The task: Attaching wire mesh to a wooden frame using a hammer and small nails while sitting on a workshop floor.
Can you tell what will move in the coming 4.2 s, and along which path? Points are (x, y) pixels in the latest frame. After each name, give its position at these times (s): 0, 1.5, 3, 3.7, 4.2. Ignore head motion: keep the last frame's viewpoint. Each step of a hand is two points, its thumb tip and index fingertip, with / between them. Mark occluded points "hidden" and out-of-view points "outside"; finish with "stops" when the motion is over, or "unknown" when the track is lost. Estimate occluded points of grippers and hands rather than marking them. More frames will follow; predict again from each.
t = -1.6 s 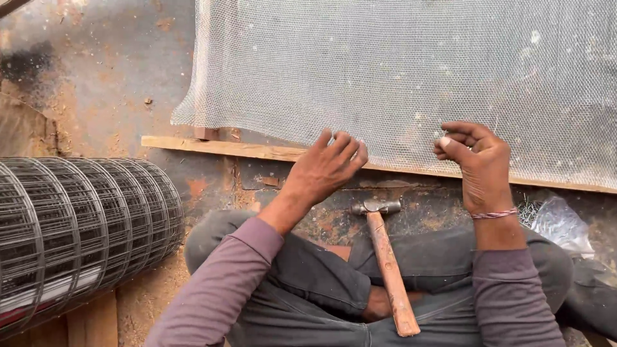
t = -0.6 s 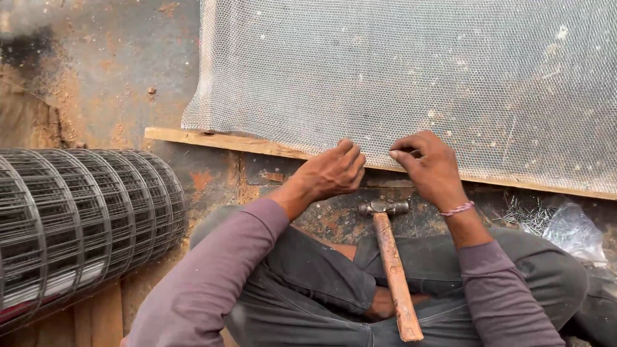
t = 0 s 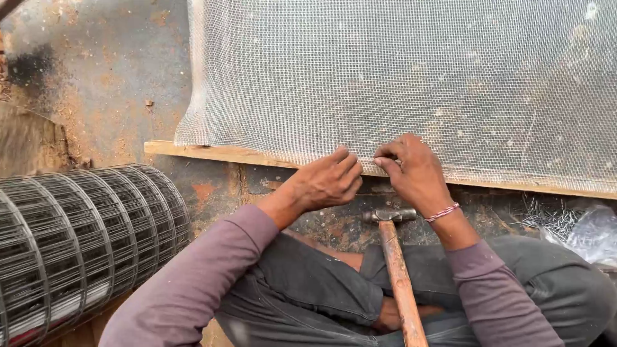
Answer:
left hand: (354, 180)/(346, 174) (353, 168)/(354, 158) (359, 154)/(362, 136) (360, 161)/(363, 157) (355, 154)/(363, 150)
right hand: (377, 160)/(380, 157) (369, 157)/(369, 153) (371, 175)/(367, 151) (381, 170)/(384, 165) (376, 174)/(380, 172)

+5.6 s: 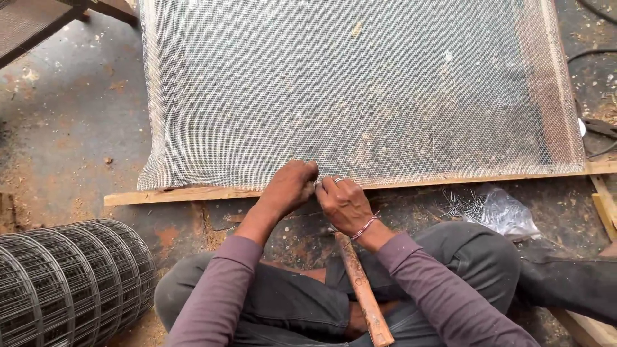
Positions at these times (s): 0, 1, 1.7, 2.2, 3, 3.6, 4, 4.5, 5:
ball-peen hammer with wooden handle: (357, 277) (363, 250) (372, 219) (350, 202) (352, 204) (358, 200) (350, 205) (345, 206) (342, 204)
left hand: (309, 181)/(312, 176) (314, 164)/(320, 158) (319, 175)/(315, 165) (314, 176)/(312, 150) (314, 177)/(311, 160) (305, 175)/(304, 153) (290, 180)/(292, 168) (290, 180)/(277, 180) (288, 181)/(277, 181)
right hand: (325, 192)/(327, 192) (348, 251)/(350, 216) (371, 251)/(370, 205) (347, 227)/(354, 183) (350, 227)/(356, 182) (353, 224)/(357, 179) (343, 227)/(353, 184) (341, 225)/(356, 181) (338, 224)/(344, 183)

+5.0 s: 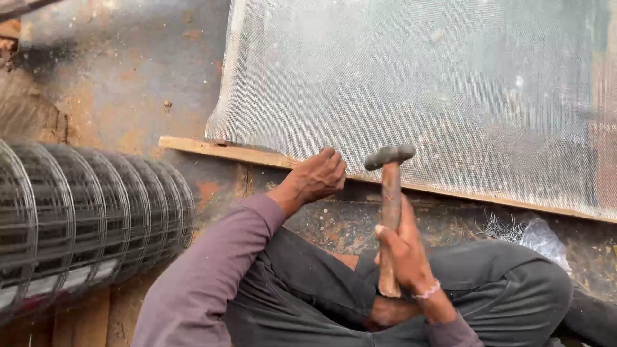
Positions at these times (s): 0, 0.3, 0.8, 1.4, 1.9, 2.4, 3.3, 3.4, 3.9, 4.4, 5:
ball-peen hammer with wooden handle: (390, 212) (404, 209) (390, 212) (393, 209) (417, 199) (381, 206) (369, 235) (364, 240) (377, 266) stops
left hand: (333, 176)/(323, 174) (335, 175)/(324, 172) (332, 176)/(320, 173) (331, 174)/(318, 174) (330, 174)/(319, 173) (332, 171)/(322, 169) (331, 169)/(341, 153) (331, 173)/(345, 152) (331, 172)/(336, 159) (336, 181)/(338, 159) (354, 171)/(358, 147)
right hand: (381, 231)/(395, 193) (390, 227)/(414, 192) (381, 226)/(391, 189) (393, 221)/(395, 190) (401, 218)/(410, 183) (378, 228)/(402, 189) (372, 262)/(380, 225) (365, 265)/(370, 229) (588, 248)/(595, 240) (502, 239)/(506, 226) (505, 246)/(507, 237)

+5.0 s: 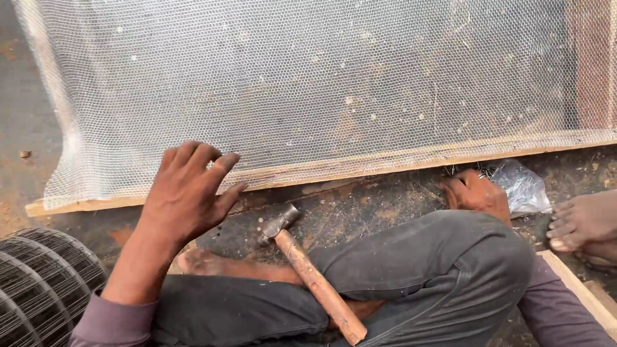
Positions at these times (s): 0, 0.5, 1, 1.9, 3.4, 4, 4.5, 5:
small steel nail: hidden hidden (553, 222) (562, 257) outside outside outside (292, 274)
left hand: (242, 186)/(235, 154) (241, 184)/(233, 155) (325, 232)/(321, 209) (512, 339)/(495, 303) outside outside outside (169, 268)/(146, 231)
right hand: (446, 191)/(446, 181) (475, 189)/(484, 181) (563, 212)/(555, 210) (575, 254)/(576, 224) unknown

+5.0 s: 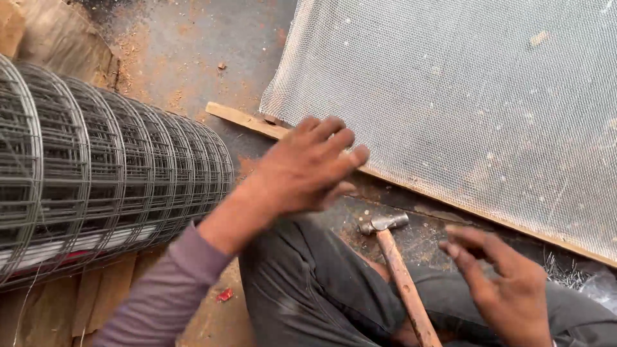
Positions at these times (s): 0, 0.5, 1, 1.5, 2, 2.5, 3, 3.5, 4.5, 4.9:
small steel nail: (430, 248) (439, 188) (393, 163) (366, 154) (360, 154) (356, 157) (357, 157) (358, 158) stops
left hand: (349, 187)/(362, 150) (344, 164)/(339, 158) (343, 169)/(339, 163) (345, 165)/(338, 161) (344, 167)/(341, 162) (347, 166)/(344, 162) (345, 164)/(344, 159) (351, 160)/(365, 141) (359, 161)/(361, 108) (355, 156)/(370, 143)
right hand: (453, 250)/(455, 228) (445, 195)/(446, 181) (399, 167)/(398, 158) (368, 155)/(371, 153) (364, 154)/(367, 152) (360, 156)/(367, 156) (360, 156)/(365, 154) (364, 158)/(370, 157) (369, 190)/(366, 154) (388, 215)/(395, 190)

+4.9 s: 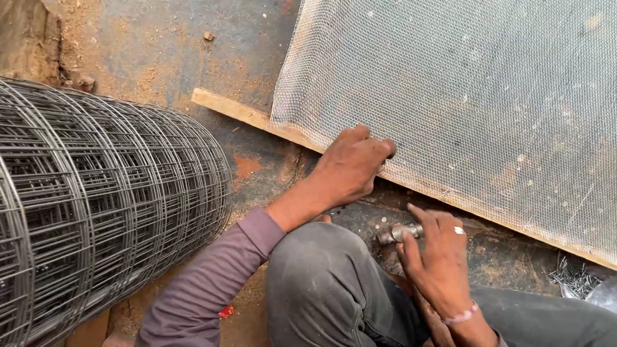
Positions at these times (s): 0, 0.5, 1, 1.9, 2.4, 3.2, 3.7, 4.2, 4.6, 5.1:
ball-peen hammer with wooden handle: (422, 289) (420, 285) (437, 242) (449, 234) (418, 230) (495, 240) (466, 226) (406, 220) (406, 221) (432, 227)
left hand: (372, 163)/(392, 149) (371, 166)/(374, 160) (373, 171)/(373, 158) (373, 171)/(371, 160) (368, 172)/(370, 154) (345, 155)/(356, 138) stops
right hand: (404, 234)/(414, 206) (402, 286)/(416, 266) (425, 267)/(435, 246) (429, 260)/(440, 240) (407, 256)/(413, 230) (460, 265)/(479, 237) (432, 253)/(447, 231) (394, 240)/(403, 219) (402, 240)/(409, 224) (411, 242)/(420, 225)

